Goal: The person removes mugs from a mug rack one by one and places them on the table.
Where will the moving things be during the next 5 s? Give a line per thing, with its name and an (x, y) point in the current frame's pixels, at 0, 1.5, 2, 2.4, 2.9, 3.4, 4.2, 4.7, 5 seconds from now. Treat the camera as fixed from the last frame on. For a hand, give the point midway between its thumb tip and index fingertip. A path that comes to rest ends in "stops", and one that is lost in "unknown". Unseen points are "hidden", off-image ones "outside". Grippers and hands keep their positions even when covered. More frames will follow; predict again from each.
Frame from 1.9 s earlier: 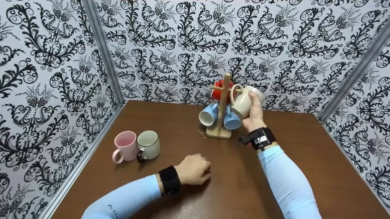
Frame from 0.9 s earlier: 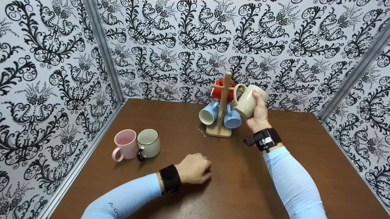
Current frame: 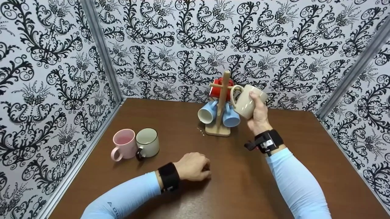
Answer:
tall beige mug: (249, 101) (241, 112) (240, 117) (237, 122) (235, 126) (232, 131) (229, 134) (227, 138) (226, 140)
left hand: (210, 174) (209, 171) (211, 168) (216, 159) (216, 149) (214, 141) (215, 139) (215, 144) (212, 147)
right hand: (252, 94) (242, 107) (240, 112) (238, 116) (235, 122) (232, 127) (227, 133) (226, 136) (225, 138)

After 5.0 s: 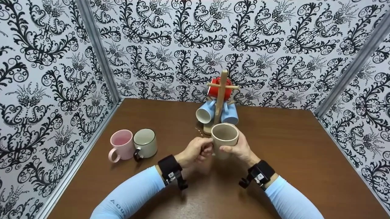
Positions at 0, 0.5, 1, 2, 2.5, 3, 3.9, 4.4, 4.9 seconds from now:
tall beige mug: (224, 140) (223, 142) (222, 143) (217, 139) (211, 136) (203, 132) (185, 132) (176, 133) (171, 134)
left hand: (210, 147) (208, 150) (206, 152) (204, 151) (200, 149) (195, 148) (180, 148) (171, 147) (167, 149)
right hand: (223, 138) (221, 140) (220, 142) (232, 134) (233, 140) (235, 146) (240, 147) stops

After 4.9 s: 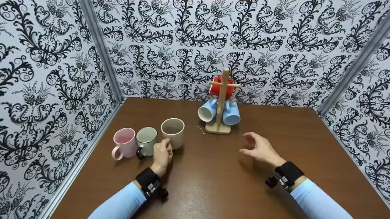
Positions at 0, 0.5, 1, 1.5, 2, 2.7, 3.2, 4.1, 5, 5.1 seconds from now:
left hand: (169, 147) (168, 147) (166, 147) (166, 148) (169, 151) (169, 150) (167, 150) (165, 150) (192, 170) (192, 171)
right hand: (243, 145) (244, 145) (242, 145) (241, 146) (240, 147) (240, 147) (240, 147) (247, 130) (246, 115) (246, 114)

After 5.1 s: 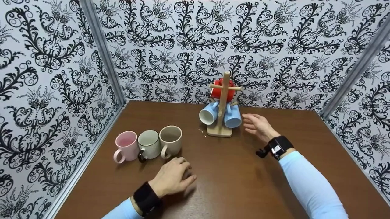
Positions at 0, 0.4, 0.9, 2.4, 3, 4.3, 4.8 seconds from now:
light blue mug: (233, 117) (233, 117) (233, 117) (236, 118) (236, 117) (241, 114) (243, 113)
left hand: (193, 174) (196, 179) (203, 188) (213, 196) (211, 197) stops
right hand: (247, 117) (247, 114) (242, 111) (236, 112) (236, 111) (241, 107) (243, 105)

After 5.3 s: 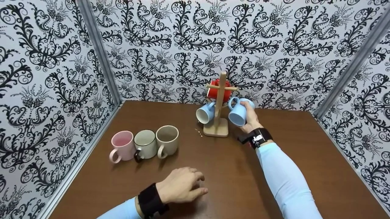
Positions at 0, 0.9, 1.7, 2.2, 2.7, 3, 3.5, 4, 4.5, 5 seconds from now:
light blue mug: (240, 113) (241, 117) (240, 120) (237, 122) (236, 125) (234, 128) (228, 135) (222, 142) (220, 145) (217, 149)
left hand: (206, 187) (207, 182) (208, 178) (208, 174) (205, 164) (204, 162) (205, 154) (206, 150) (208, 153) (208, 159)
right hand: (241, 105) (241, 112) (239, 115) (237, 117) (234, 120) (233, 123) (224, 131) (220, 137) (216, 141) (212, 147)

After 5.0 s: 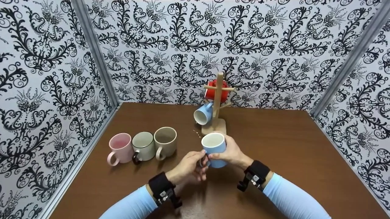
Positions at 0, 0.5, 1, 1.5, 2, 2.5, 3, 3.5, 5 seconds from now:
light blue mug: (215, 150) (214, 153) (214, 152) (215, 151) (213, 150) (206, 145) (201, 142) (196, 139) (188, 142)
left hand: (207, 160) (203, 163) (204, 162) (203, 162) (203, 161) (199, 157) (197, 154) (194, 152) (189, 153)
right hand: (210, 148) (209, 150) (210, 150) (214, 152) (217, 153) (224, 157) (230, 158) (237, 158) (235, 161)

